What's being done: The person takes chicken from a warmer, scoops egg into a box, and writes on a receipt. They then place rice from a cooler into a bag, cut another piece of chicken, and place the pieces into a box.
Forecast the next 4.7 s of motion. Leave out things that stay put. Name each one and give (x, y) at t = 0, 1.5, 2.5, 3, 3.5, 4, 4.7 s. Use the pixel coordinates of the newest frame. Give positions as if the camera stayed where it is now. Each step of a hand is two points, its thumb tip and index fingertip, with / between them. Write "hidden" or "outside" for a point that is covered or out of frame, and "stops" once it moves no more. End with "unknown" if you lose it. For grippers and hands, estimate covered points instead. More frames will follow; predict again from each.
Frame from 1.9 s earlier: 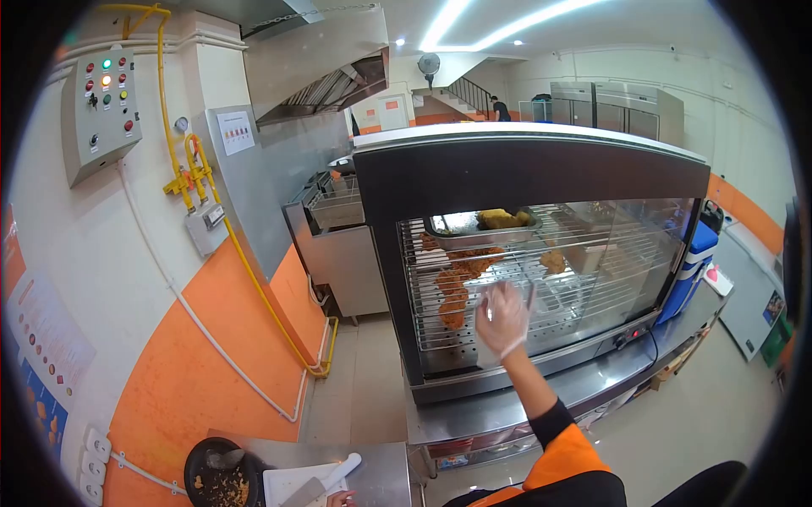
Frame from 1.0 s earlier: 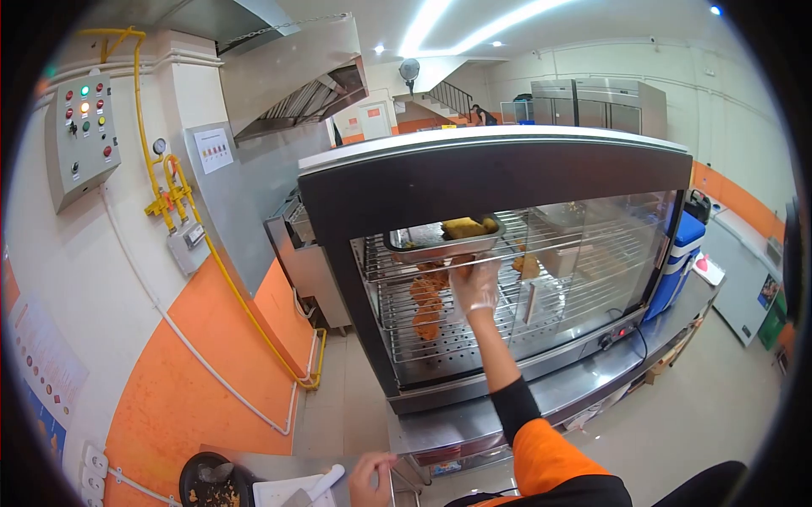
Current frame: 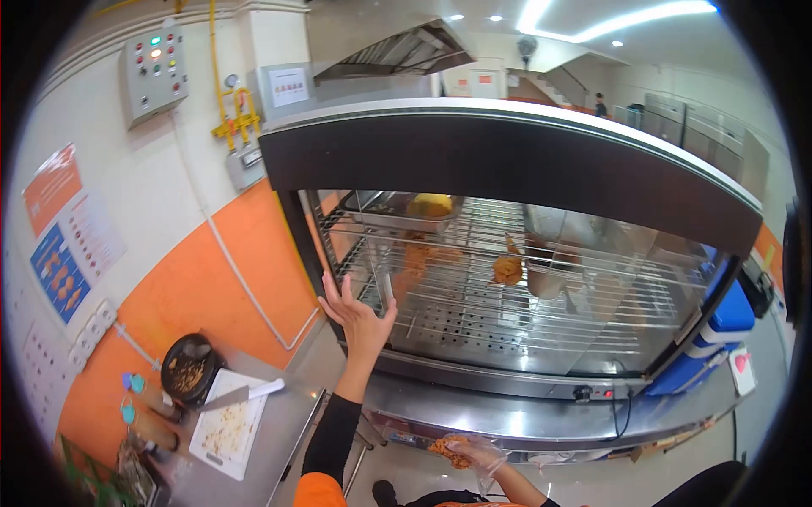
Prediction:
piece of fried chicken: (450, 450) outside outside outside stops
right hand: (451, 443)/(453, 442) outside outside unknown

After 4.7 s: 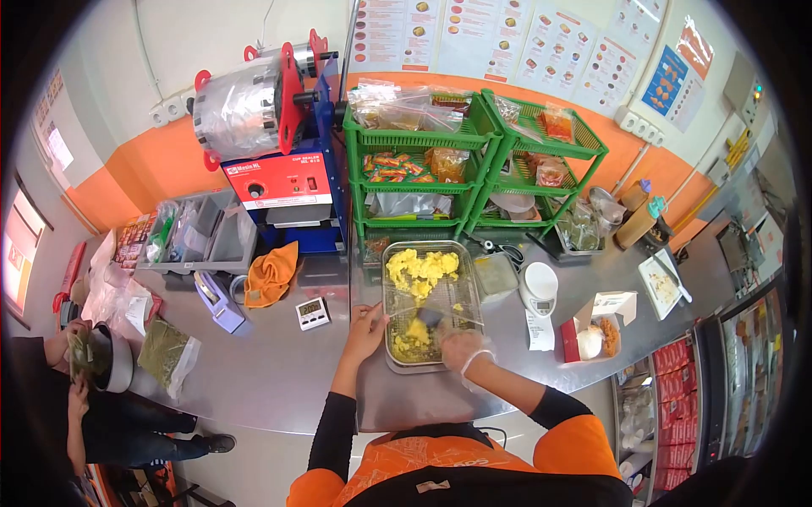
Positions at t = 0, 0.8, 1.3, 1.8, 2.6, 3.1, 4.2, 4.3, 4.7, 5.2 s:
dark serving scoop: (433, 318) (438, 327) (440, 328) (411, 344) (414, 342) (545, 350) (582, 339) (543, 344) (425, 332) (425, 332)
portion of scrambled egg: hidden hidden hidden hidden (409, 340) (539, 348) (578, 345) stops
clear plastic wrap: (430, 304) (432, 305) (432, 305) (432, 306) (429, 306) (430, 322) stops
left hand: (386, 318)/(380, 303) (383, 312)/(377, 315) (385, 311)/(382, 316) (386, 309)/(384, 317) (384, 310)/(382, 316) (339, 328)/(338, 323) (386, 403)/(380, 392) (395, 409)/(388, 398) (421, 415)/(419, 410) (497, 420)/(501, 416)
right hand: (448, 344)/(445, 326) (457, 354)/(454, 337) (443, 355)/(446, 349) (412, 360)/(420, 345) (406, 343)/(414, 347) (568, 357)/(550, 336) (592, 363)/(593, 353) (572, 363)/(565, 360) (501, 311)/(497, 315) (548, 254)/(548, 252)

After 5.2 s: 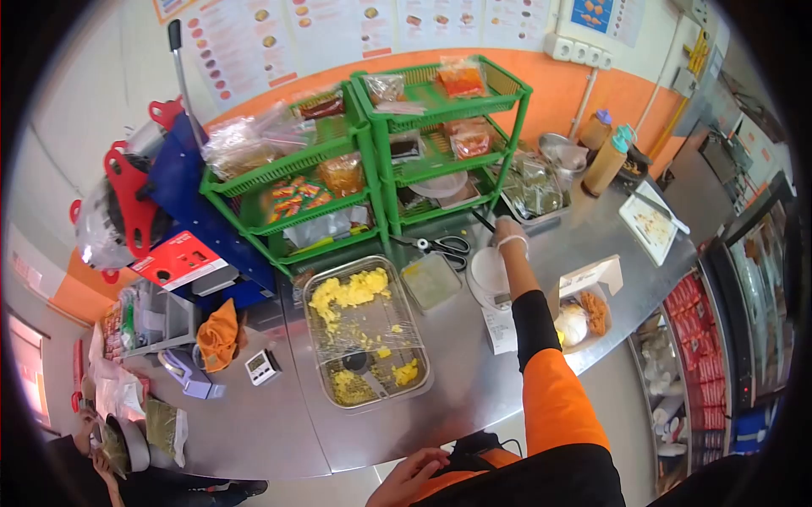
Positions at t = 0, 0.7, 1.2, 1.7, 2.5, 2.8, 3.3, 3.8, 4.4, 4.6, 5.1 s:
black pen: (483, 222) (538, 323) (538, 327) (536, 333) (533, 339) (533, 341) (533, 344) (512, 341) (455, 336) (440, 335) (440, 340)
left hand: (442, 464)/(449, 456) (517, 370)/(505, 347) (519, 368)/(503, 346) (515, 365)/(505, 344) (518, 369)/(504, 346) (515, 367)/(506, 343) (513, 369)/(505, 344) (521, 399)/(497, 372) (484, 377)/(474, 356) (461, 331)/(463, 324) (451, 227)/(438, 216)
right hand: (499, 233)/(499, 229) (521, 326)/(522, 326) (520, 330)/(521, 326) (520, 331)/(517, 329) (519, 333)/(519, 332) (522, 333)/(520, 332) (522, 334)/(520, 335) (508, 345)/(507, 352) (481, 369)/(485, 355) (475, 423)/(480, 392) (640, 289)/(647, 276)

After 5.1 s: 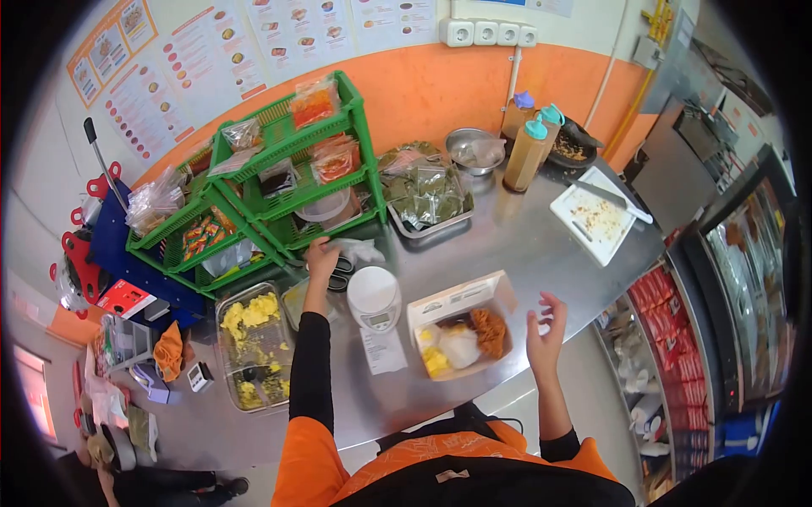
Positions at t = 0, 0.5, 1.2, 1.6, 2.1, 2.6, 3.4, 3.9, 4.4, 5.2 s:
cardboard takeout box: (461, 330) (466, 339) (466, 343) (468, 343) (469, 343) (466, 347) (469, 355) stops
left hand: (334, 248)/(324, 238) (427, 353)/(419, 327) (436, 364)/(423, 333) (439, 373)/(425, 333) (436, 374)/(425, 333) (436, 382)/(433, 341) (459, 390)/(446, 364) (470, 395)/(441, 362) (487, 389)/(489, 362) (490, 385)/(489, 366)
right hand: (531, 312)/(543, 295) (517, 314)/(507, 297) (509, 316)/(496, 304) (512, 324)/(499, 311) (513, 317)/(497, 305) (516, 360)/(501, 321) (511, 355)/(508, 335) (504, 365)/(504, 340) (509, 374)/(498, 357) (511, 371)/(497, 361)

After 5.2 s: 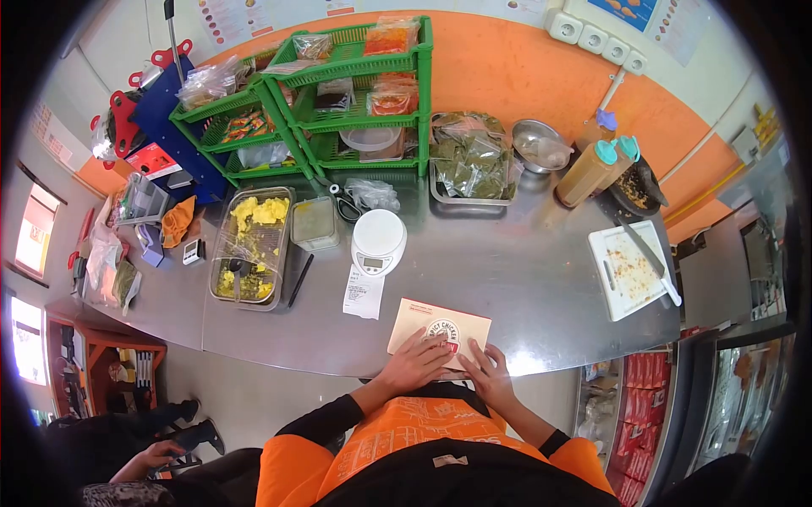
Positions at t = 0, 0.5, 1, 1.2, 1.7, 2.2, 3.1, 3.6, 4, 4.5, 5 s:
cardboard takeout box: (439, 337) (442, 336) (447, 340) (445, 342) (293, 354) (149, 317) (141, 297) stops
white paper receipt: (363, 294) (363, 294) (364, 293) (376, 291) (220, 359) (169, 434) hidden hidden hidden hidden (127, 304)
left hand: (443, 376)/(450, 357) (444, 361)/(450, 326) (368, 297)/(334, 288) (361, 299)/(342, 285) (205, 374)/(203, 362) (151, 417)/(156, 424) (135, 315)/(133, 310) (132, 314)/(130, 312) (133, 316)/(131, 313) (131, 315)/(129, 311) (114, 305)/(108, 295)
right hand: (470, 373)/(460, 357) (479, 366)/(492, 341) (476, 353)/(470, 347) (477, 353)/(469, 342) (301, 362)/(303, 352) (142, 317)/(152, 314) (148, 248)/(153, 250) (136, 276)/(138, 277) (136, 310)/(138, 308) (142, 311)/(139, 297) (118, 295)/(121, 294)

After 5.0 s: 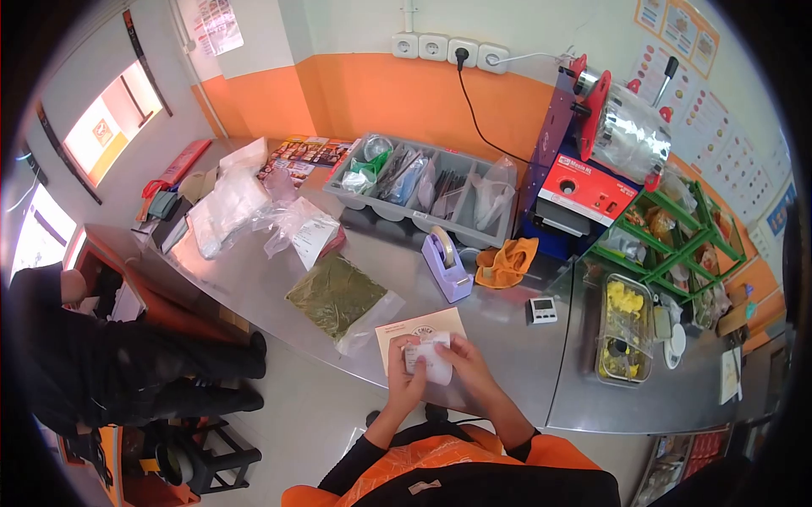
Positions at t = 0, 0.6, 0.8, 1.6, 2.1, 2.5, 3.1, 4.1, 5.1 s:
cardboard takeout box: (420, 340) (420, 340) (420, 340) (420, 340) (420, 340) (420, 340) (419, 343) (342, 308) hidden
white paper receipt: (429, 357) (449, 332) (449, 330) (443, 343) (445, 337) (447, 337) (442, 340) (354, 300) hidden
plastic bag of green banana leaves: (341, 299) (341, 299) (341, 299) (341, 299) (341, 299) (341, 299) (341, 299) (270, 304) (189, 259)
left hand: (422, 360)/(418, 340) (436, 344)/(438, 320) (435, 343)/(438, 320) (436, 348)/(432, 321) (439, 344)/(434, 309) (441, 349)/(448, 322) (439, 354)/(446, 329) (242, 292)/(245, 294) (160, 257)/(172, 262)
right hand: (440, 345)/(433, 342) (458, 276)/(463, 276) (468, 286)/(469, 290) (434, 311)/(439, 305) (463, 273)/(467, 274) (468, 301)/(467, 304) (461, 329)/(464, 326) (259, 318)/(294, 294) (238, 178)/(238, 171)

